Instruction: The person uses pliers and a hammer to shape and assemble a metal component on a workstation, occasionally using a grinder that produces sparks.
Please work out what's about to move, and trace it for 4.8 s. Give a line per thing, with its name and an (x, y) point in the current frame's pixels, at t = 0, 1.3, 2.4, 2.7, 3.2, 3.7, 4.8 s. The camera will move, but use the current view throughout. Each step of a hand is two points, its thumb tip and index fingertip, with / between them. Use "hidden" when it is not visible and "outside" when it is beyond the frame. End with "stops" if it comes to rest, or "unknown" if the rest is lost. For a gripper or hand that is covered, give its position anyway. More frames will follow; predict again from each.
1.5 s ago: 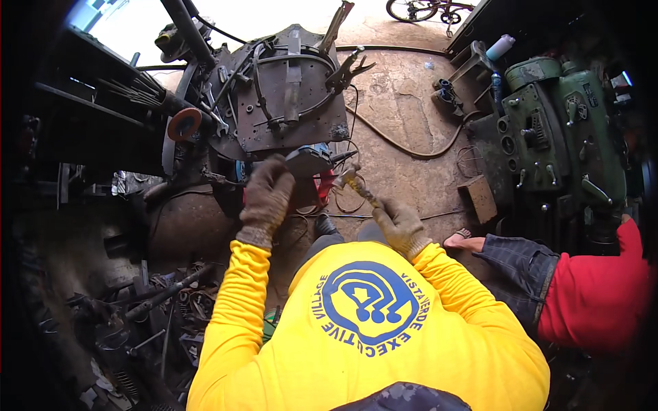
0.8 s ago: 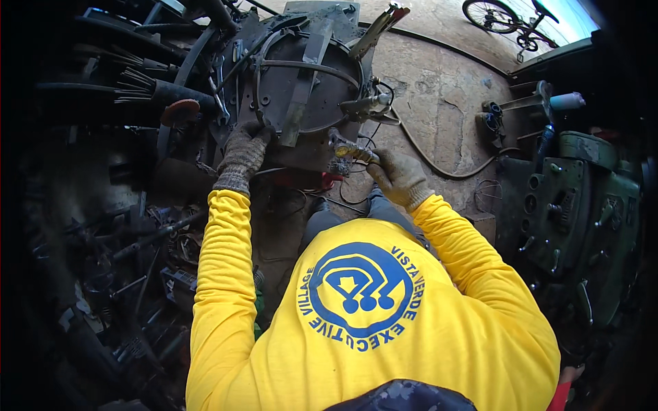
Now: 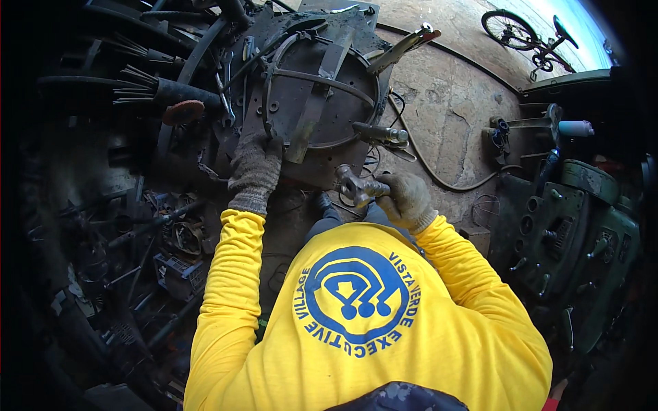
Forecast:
ball-peen hammer with metal handle: (367, 189) (364, 175) (364, 174) (367, 160) (368, 164) (369, 154) (380, 184)
right hand: (378, 198)/(379, 184) (376, 190)/(383, 177) (380, 191)/(386, 177) (378, 184)/(385, 172) (377, 184)/(389, 180) (374, 178)/(387, 175) (384, 203)/(394, 200)

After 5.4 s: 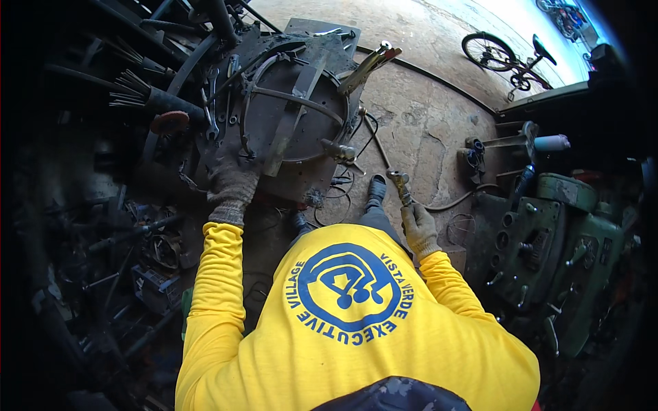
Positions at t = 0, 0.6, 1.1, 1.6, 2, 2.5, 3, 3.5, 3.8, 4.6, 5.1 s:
ball-peen hammer with metal handle: (405, 194) (440, 122) (435, 52) (362, 41) (346, 44) outside (402, 80) (388, 111) (389, 112) (390, 80) (373, 94)
left hand: (254, 155)/(238, 145) (272, 162)/(253, 156) (275, 160)/(250, 161) (266, 167)/(247, 174) (272, 161)/(250, 174) (271, 165)/(250, 176) (274, 166)/(255, 177) (273, 165)/(249, 177) (275, 164)/(252, 173) (271, 168)/(255, 175) (269, 168)/(253, 177)
right hand: (404, 209)/(405, 214) (438, 137)/(438, 144) (443, 79)/(424, 78) (387, 56)/(382, 66) (375, 55)/(371, 64) outside/(359, 4) (419, 86)/(415, 89) (407, 117)/(399, 111) (409, 116)/(402, 112) (407, 91)/(403, 95) (392, 96)/(391, 94)

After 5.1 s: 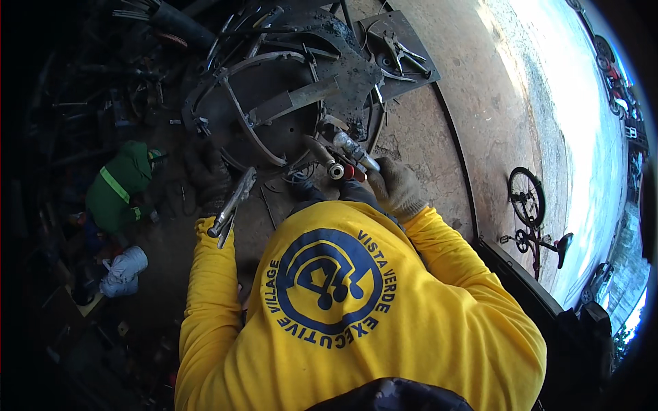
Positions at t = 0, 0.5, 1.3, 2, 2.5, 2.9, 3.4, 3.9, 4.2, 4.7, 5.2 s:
ball-peen hammer with metal handle: (358, 153) (479, 88) (478, 74) (391, 70) (375, 79) (366, 105) (385, 55) (88, 155) (159, 191) (186, 171) (179, 173)
left hand: (211, 142)/(199, 136) (213, 143)/(199, 134) (219, 144)/(209, 139) (221, 146)/(204, 141) (222, 147)/(204, 140) (221, 145)/(201, 139) (190, 146)/(175, 141) (128, 166)/(117, 137) (184, 220)/(177, 207) (195, 209)/(197, 200) (195, 207)/(194, 204)
right hand: (368, 173)/(376, 167) (442, 137)/(421, 114) (450, 146)/(416, 104) (399, 127)/(390, 119) (387, 123)/(383, 124) (378, 137)/(383, 139) (394, 111)/(378, 103) (200, 130)/(162, 85) (321, 92)/(316, 64) (325, 99)/(315, 72) (326, 99)/(316, 72)

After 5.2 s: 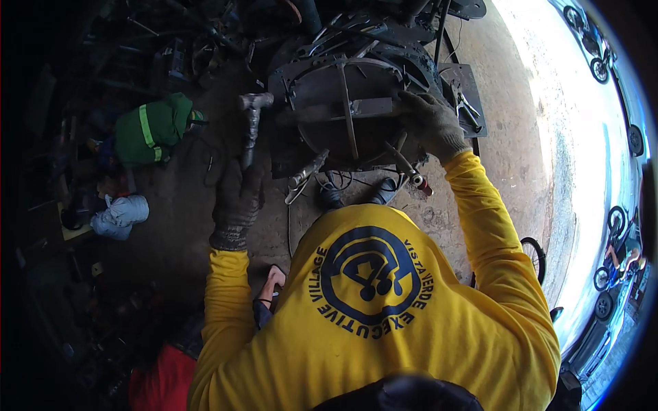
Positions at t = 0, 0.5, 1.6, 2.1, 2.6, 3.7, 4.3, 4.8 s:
ball-peen hammer with metal handle: (252, 128) (225, 101) (418, 7) (429, 132) (430, 135) (225, 65) (297, 55) (299, 53)
left hand: (257, 166)/(252, 165) (246, 151)/(244, 144) (369, 52)/(399, 11) (292, 121)/(282, 106) (296, 118)/(287, 104) (238, 82)/(234, 80) (292, 70)/(286, 57) (292, 66)/(294, 50)
right hand: (404, 118)/(403, 93) (404, 120)/(404, 94) (395, 53)/(408, 9) (435, 165)/(429, 164) (438, 164)/(422, 169) (465, 148)/(468, 133) (439, 205)/(445, 198) (428, 211)/(434, 205)

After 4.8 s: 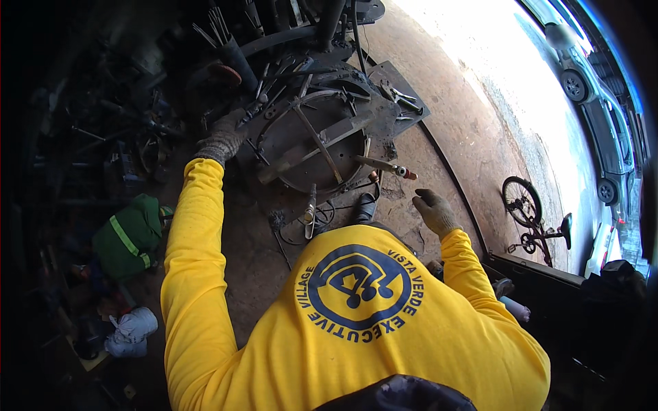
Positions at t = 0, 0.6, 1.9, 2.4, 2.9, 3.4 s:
ball-peen hammer with metal handle: (251, 112) (252, 113) (274, 141) stops
left hand: (246, 127)/(241, 113) (244, 130)/(238, 113) (242, 121)/(233, 95) (187, 169)/(196, 114) (169, 164)/(207, 111) (111, 157)/(144, 100)
right hand: (416, 199)/(418, 192) (418, 213)/(422, 207) (468, 168)/(448, 152) (236, 287)/(196, 187) (297, 250)/(242, 163) (215, 300)/(163, 176)

